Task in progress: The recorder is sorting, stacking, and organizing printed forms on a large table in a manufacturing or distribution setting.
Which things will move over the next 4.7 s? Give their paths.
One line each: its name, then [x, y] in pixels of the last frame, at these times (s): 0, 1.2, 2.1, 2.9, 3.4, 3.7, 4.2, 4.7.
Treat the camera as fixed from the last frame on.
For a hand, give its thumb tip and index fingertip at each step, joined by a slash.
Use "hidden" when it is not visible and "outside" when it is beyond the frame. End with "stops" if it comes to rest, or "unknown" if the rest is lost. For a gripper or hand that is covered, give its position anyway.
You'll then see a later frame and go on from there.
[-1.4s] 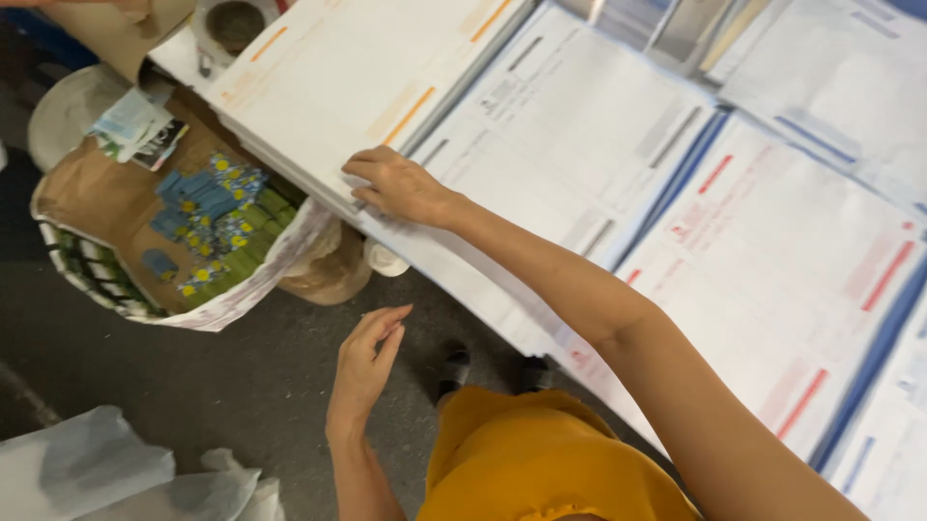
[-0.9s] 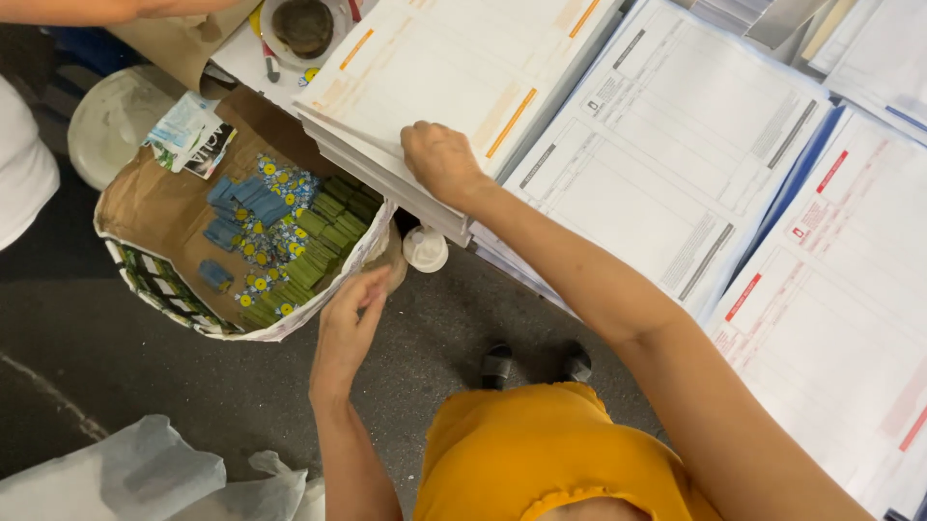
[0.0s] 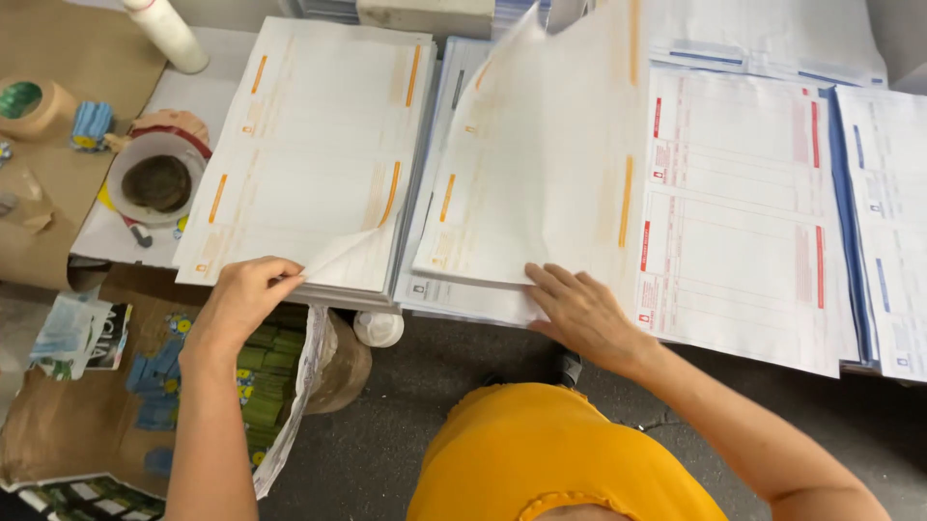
bundle of printed forms with orange-marked top sheet: [539, 145] [608, 176] [837, 199] outside outside outside outside outside
orange-marked form set: [311, 152] [425, 173] [593, 178] [756, 223] [775, 205] [740, 210] [794, 192] outside
left hand: [298, 279]/[297, 267] [458, 268]/[495, 261] [533, 259]/[516, 267] [787, 370]/[805, 342] [722, 307]/[701, 303] [695, 288]/[669, 301] [725, 282]/[714, 270] outside
right hand: [537, 324]/[534, 293] [686, 210]/[683, 198] [824, 339]/[827, 330] outside outside outside outside outside

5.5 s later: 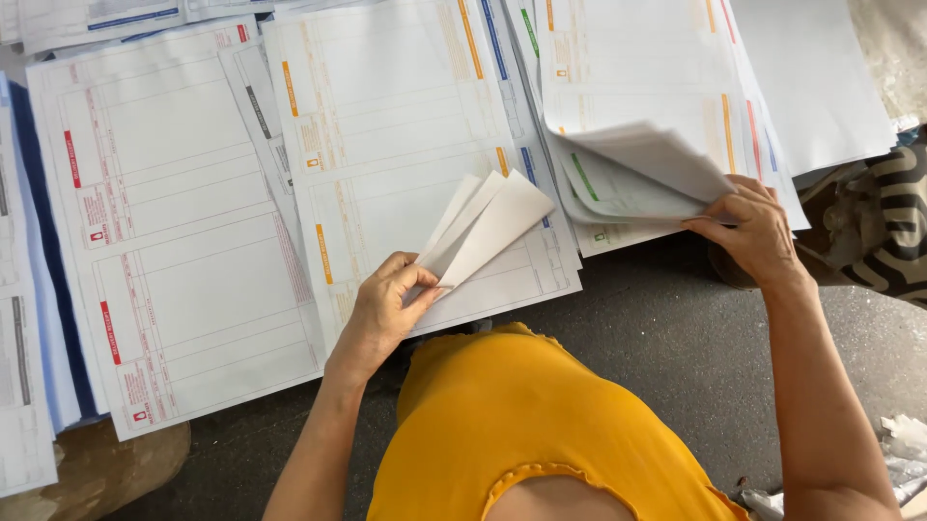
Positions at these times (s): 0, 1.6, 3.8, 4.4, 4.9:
bundle of printed forms with orange-marked top sheet: [652, 94] hidden hidden hidden [624, 118]
orange-marked form set: hidden hidden outside outside [11, 326]
left hand: [444, 293]/[436, 287] [559, 254]/[543, 199] outside [45, 477]/[43, 465] [169, 391]/[172, 367]
right hand: [691, 226]/[704, 218] [904, 16]/outside unknown

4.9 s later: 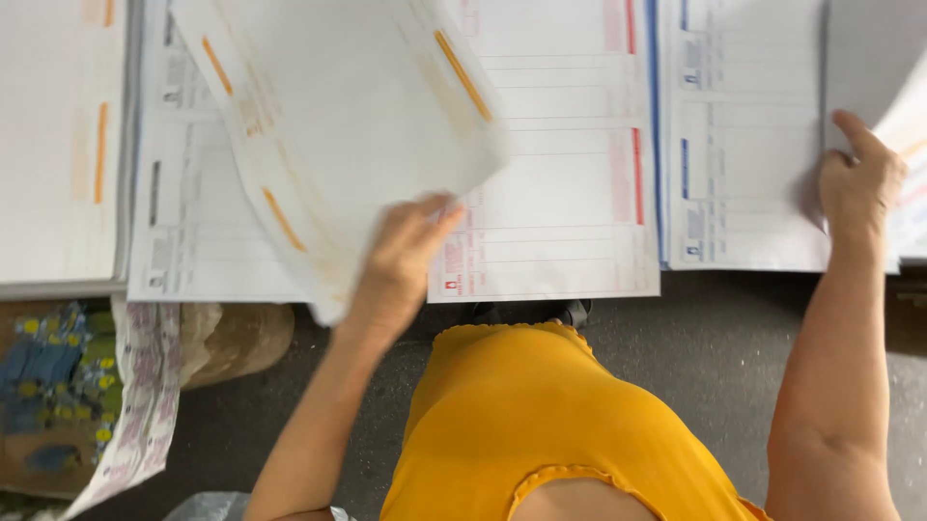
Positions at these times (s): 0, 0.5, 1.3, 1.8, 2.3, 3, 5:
bundle of printed forms with orange-marked top sheet: [884, 94] [909, 127] hidden hidden hidden [905, 60] hidden
orange-marked form set: [340, 130] [437, 143] [670, 103] [687, 88] [846, 78] hidden hidden
left hand: [430, 236]/[454, 210] [520, 274]/[513, 266] [706, 247]/[714, 240] [703, 194]/[674, 206] [886, 220]/[914, 208] outside [33, 350]/[17, 347]
right hand: [844, 160]/[848, 121] [813, 148]/[812, 108] unknown

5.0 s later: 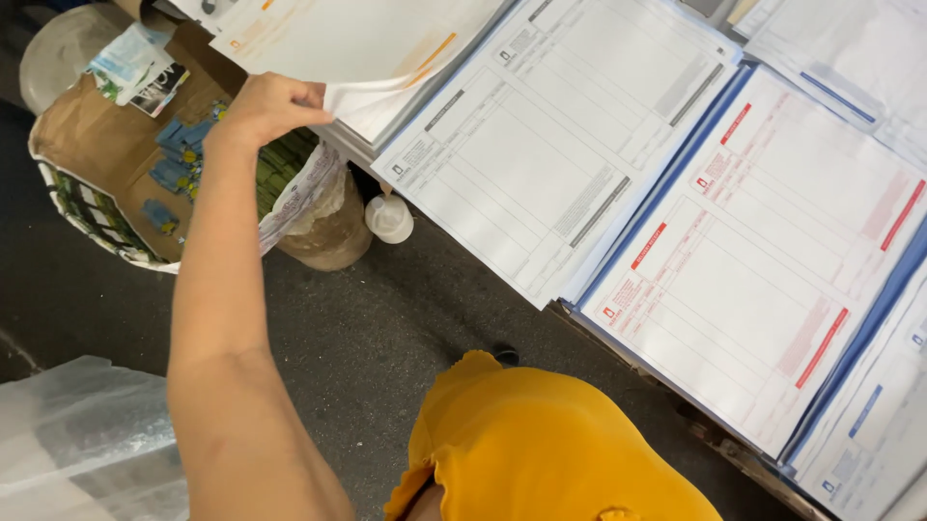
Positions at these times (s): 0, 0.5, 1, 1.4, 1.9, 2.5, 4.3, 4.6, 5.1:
orange-marked form set: [362, 43] [383, 47] [481, 109] [481, 102] [518, 71] [681, 224] [853, 381] [787, 381] hidden
left hand: [328, 117]/[316, 106] [435, 141]/[456, 131] [470, 231]/[472, 227] [471, 175]/[468, 175] [504, 133]/[519, 120] [665, 372]/[664, 367] [818, 482]/[799, 458] [851, 478]/[802, 454] outside

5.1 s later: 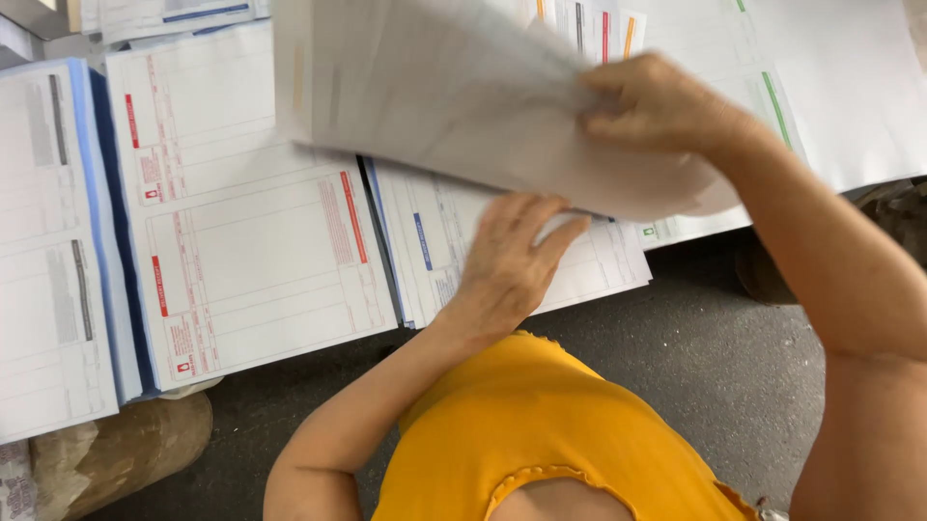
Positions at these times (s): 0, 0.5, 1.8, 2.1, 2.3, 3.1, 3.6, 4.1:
bundle of printed forms with orange-marked top sheet: [492, 94] hidden hidden [431, 166] [410, 187] [358, 128] [291, 161] [305, 190]
left hand: [558, 241]/[578, 215] [645, 225]/[650, 223] unknown

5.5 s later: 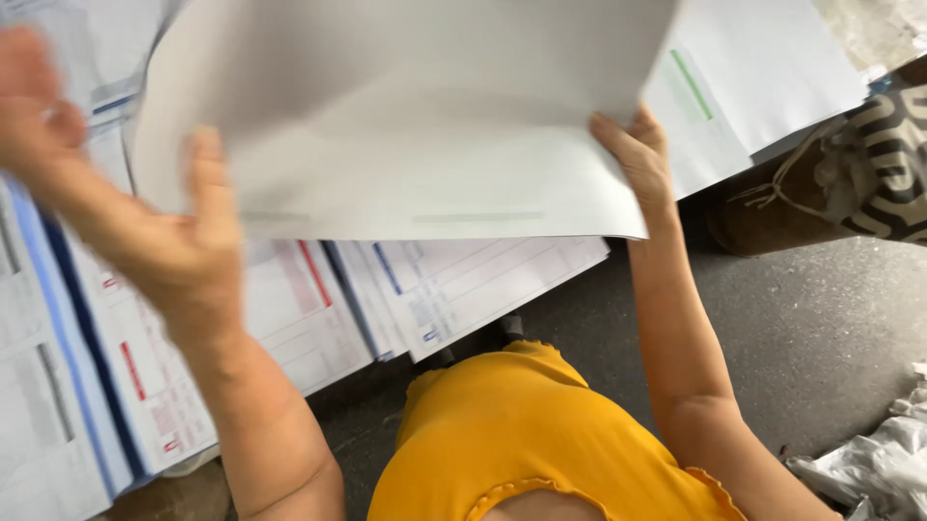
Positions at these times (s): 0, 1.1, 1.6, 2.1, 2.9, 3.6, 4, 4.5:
gray-marked printed form: [29, 333] [29, 333] [29, 333] outside outside outside outside [13, 490]
orange-marked printed form: hidden hidden hidden outside outside [22, 416] [13, 448] [2, 378]
left hand: [202, 169]/[85, 121] [489, 253]/[442, 216] outside outside outside outside outside outside
right hand: [592, 124]/[593, 100] [742, 11]/[743, 7] [143, 412]/[83, 401] outside outside outside outside [128, 409]/[122, 401]

